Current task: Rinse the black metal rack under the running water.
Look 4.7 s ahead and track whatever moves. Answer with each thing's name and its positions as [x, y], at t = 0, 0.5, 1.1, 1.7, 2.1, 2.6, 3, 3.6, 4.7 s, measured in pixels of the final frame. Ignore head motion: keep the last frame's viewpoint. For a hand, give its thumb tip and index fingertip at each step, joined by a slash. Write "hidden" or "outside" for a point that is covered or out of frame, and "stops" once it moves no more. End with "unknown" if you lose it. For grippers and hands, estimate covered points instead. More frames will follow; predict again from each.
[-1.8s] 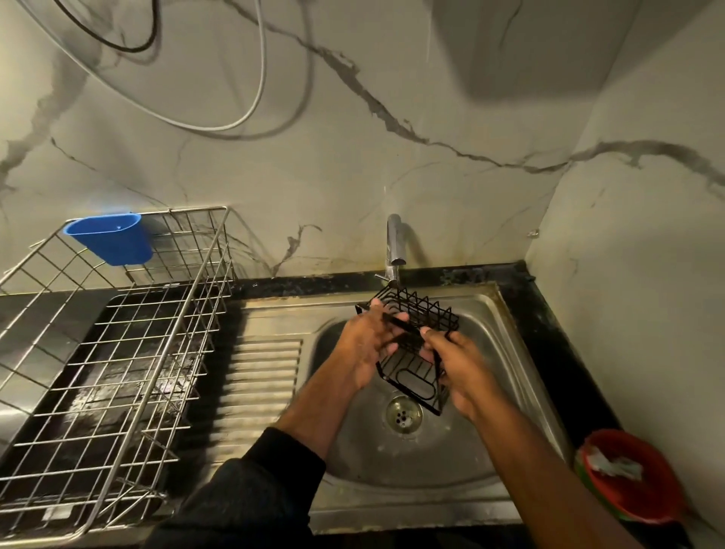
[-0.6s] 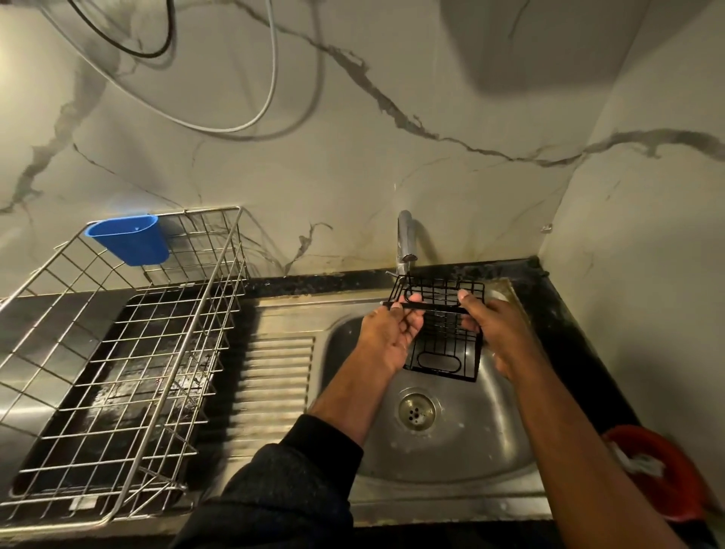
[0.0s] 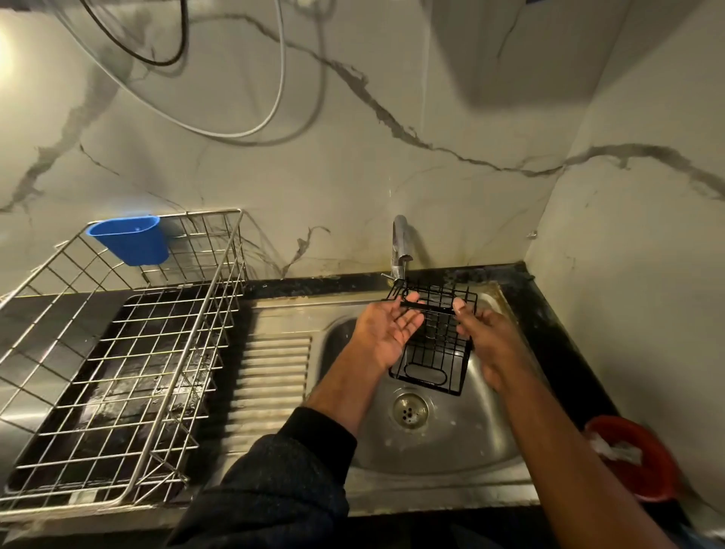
black metal wire rack: [432, 335] [431, 327] [426, 325] [424, 323] [418, 324] [415, 322] [414, 319] [411, 315] [403, 312]
left hand: [397, 305]/[408, 300] [398, 320]/[410, 302] [394, 321]/[404, 301] [392, 317]/[400, 297] [373, 300]/[394, 292] [356, 284]/[379, 296] [348, 275]/[380, 292] [336, 277]/[376, 295] [331, 270]/[362, 290]
right hand: [455, 302]/[456, 307] [453, 301]/[452, 300] [452, 299]/[450, 300] [449, 295]/[448, 297] [446, 291]/[444, 297] [444, 292]/[442, 294] [443, 288]/[440, 291] [439, 290]/[438, 289] [435, 286]/[432, 289]

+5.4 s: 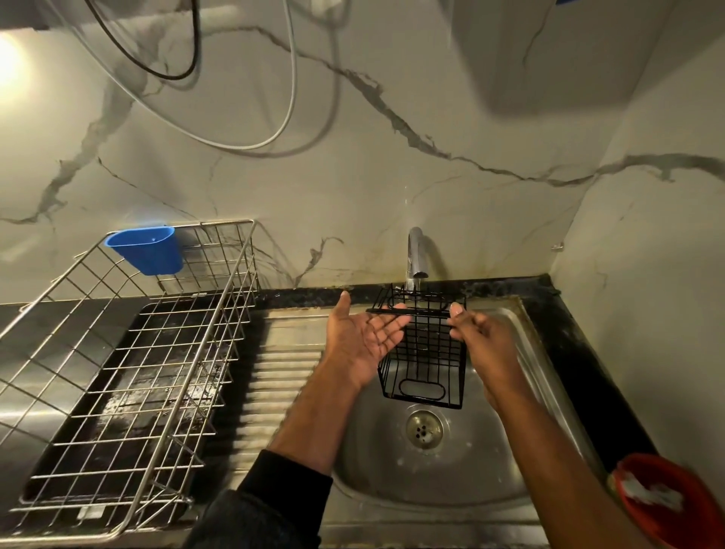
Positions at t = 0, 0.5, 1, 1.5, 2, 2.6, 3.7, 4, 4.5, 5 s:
black metal wire rack: [421, 343] [420, 333] [415, 328] [409, 326] [408, 319] [402, 313] [387, 313] [383, 312] [405, 311] [450, 324]
left hand: [348, 291]/[368, 314] [350, 290]/[372, 313] [346, 289]/[372, 312] [338, 291]/[371, 311] [337, 293]/[370, 311] [331, 296]/[368, 312] [324, 314]/[363, 317] [319, 315]/[357, 323] [333, 317]/[380, 326] [382, 324]/[422, 356]
right hand: [456, 307]/[450, 315] [454, 308]/[450, 310] [453, 307]/[446, 309] [446, 305]/[441, 311] [445, 300]/[440, 304] [441, 299]/[431, 302] [429, 308]/[419, 303] [426, 307]/[414, 302] [450, 312]/[438, 308] [486, 343]/[485, 338]

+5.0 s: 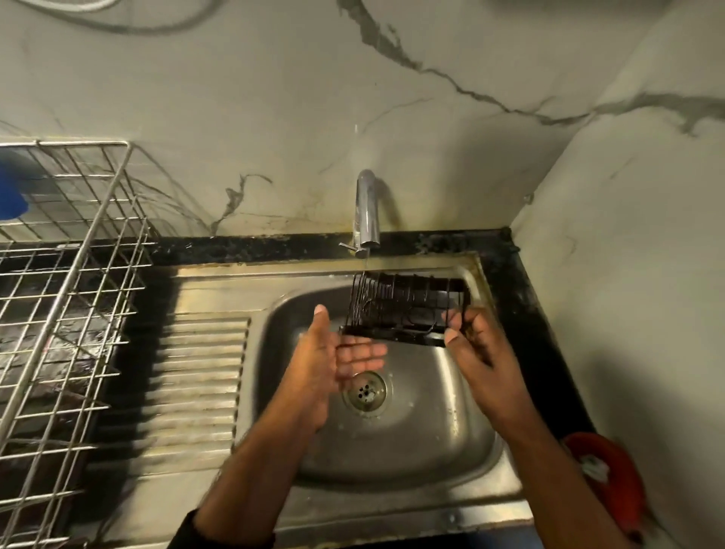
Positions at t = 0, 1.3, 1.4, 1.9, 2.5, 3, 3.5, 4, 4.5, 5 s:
black metal wire rack: [404, 308] [370, 332] [368, 332] [353, 335] [339, 343] [355, 330] [356, 328] [365, 338] [355, 345] [347, 341]
left hand: [319, 307]/[368, 341] [335, 333]/[335, 370] [326, 338]/[345, 356] [305, 339]/[327, 356] [303, 338]/[305, 370] [299, 330]/[316, 360] [302, 327]/[316, 354] [318, 329]/[330, 363] [296, 341]/[310, 377] [292, 342]/[302, 372]
right hand: [445, 334]/[444, 327] [400, 357]/[387, 316] [350, 389]/[333, 336] [301, 326]/[289, 281] [376, 241]/[364, 239] [351, 246]/[344, 253] [363, 270]/[354, 267] [345, 274]/[361, 242] [364, 255]/[367, 244] [376, 247]/[369, 241]

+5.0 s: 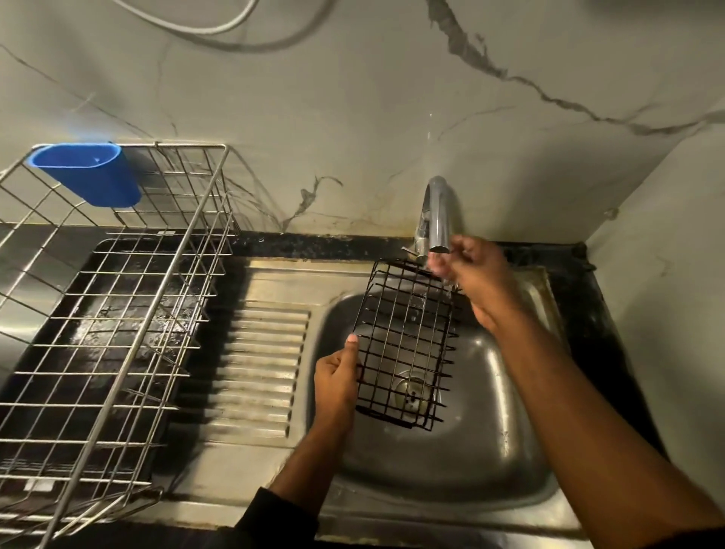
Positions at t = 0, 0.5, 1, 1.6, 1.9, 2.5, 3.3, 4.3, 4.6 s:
black metal wire rack: [406, 343] [431, 334] [440, 327] [428, 307] [424, 304] [422, 305] [458, 328] [418, 334] [412, 332]
left hand: [353, 338]/[360, 368] [369, 335]/[372, 358] [411, 334]/[399, 312] [432, 309]/[407, 277] [442, 301]/[429, 276] [436, 299]/[423, 281] [473, 330]/[455, 307] [397, 301]/[394, 322] [390, 302]/[391, 324]
right hand: [443, 253]/[436, 247] [441, 293]/[472, 298] [464, 297]/[463, 312] [469, 255]/[463, 272] [462, 255]/[459, 271] [453, 262]/[450, 277] [495, 302]/[493, 312] [446, 278]/[446, 266] [436, 272]/[429, 261]

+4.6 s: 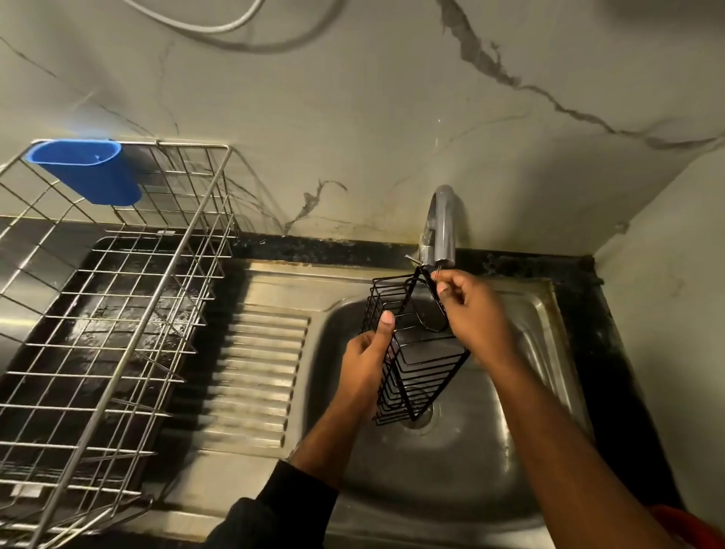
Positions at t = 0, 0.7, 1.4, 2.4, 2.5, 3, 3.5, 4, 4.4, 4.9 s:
black metal wire rack: [413, 345] [409, 358] [397, 364] [419, 386] [424, 391] [408, 380] [404, 360] [404, 350] [408, 345] [396, 348]
left hand: [391, 314]/[392, 336] [384, 305]/[391, 334] [375, 296]/[384, 315] [358, 316]/[380, 363] [360, 325]/[384, 365] [350, 318]/[388, 350] [368, 310]/[381, 348] [368, 310]/[390, 342] [368, 310]/[380, 345] [367, 312]/[388, 329]
right hand: [440, 284]/[433, 272] [425, 301]/[425, 273] [417, 292]/[415, 279] [448, 299]/[449, 282] [445, 311]/[443, 304] [432, 310]/[416, 307] [427, 299]/[416, 295] [424, 293]/[414, 283] [431, 283]/[419, 278] [454, 266]/[423, 276]

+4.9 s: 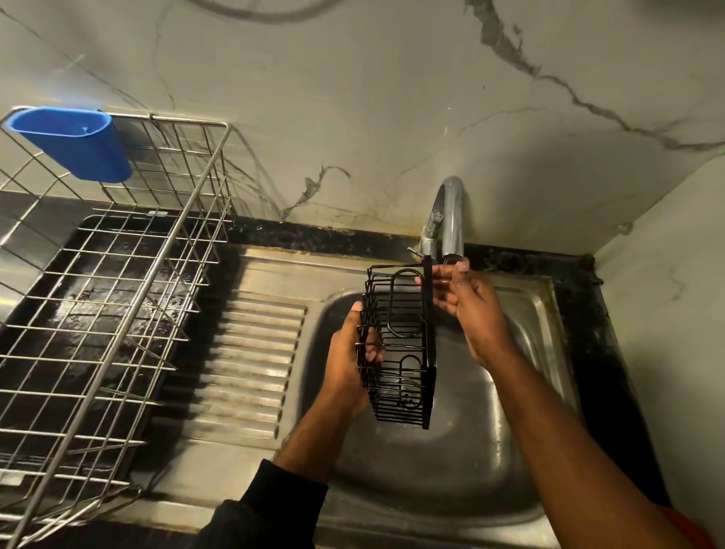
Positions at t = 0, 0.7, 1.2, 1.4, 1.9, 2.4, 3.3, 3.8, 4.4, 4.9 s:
black metal wire rack: [398, 343] [406, 344] [384, 335] [392, 349] [398, 364] [404, 364] [489, 399] [504, 367] [509, 358] [507, 364]
left hand: [369, 305]/[390, 322] [370, 308]/[391, 334] [339, 310]/[359, 340] [350, 306]/[362, 348] [342, 328]/[353, 362] [338, 319]/[358, 348] [413, 339]/[417, 329] [427, 362]/[445, 361] [446, 361]/[462, 366] [444, 326]/[440, 324]
right hand: [460, 261]/[427, 270] [474, 266]/[438, 272] [417, 298]/[410, 302] [405, 284]/[402, 280] [410, 298]/[408, 306] [428, 316]/[419, 314] [536, 351]/[536, 361] [667, 330]/[581, 315] [639, 342]/[596, 303] [608, 361]/[587, 318]

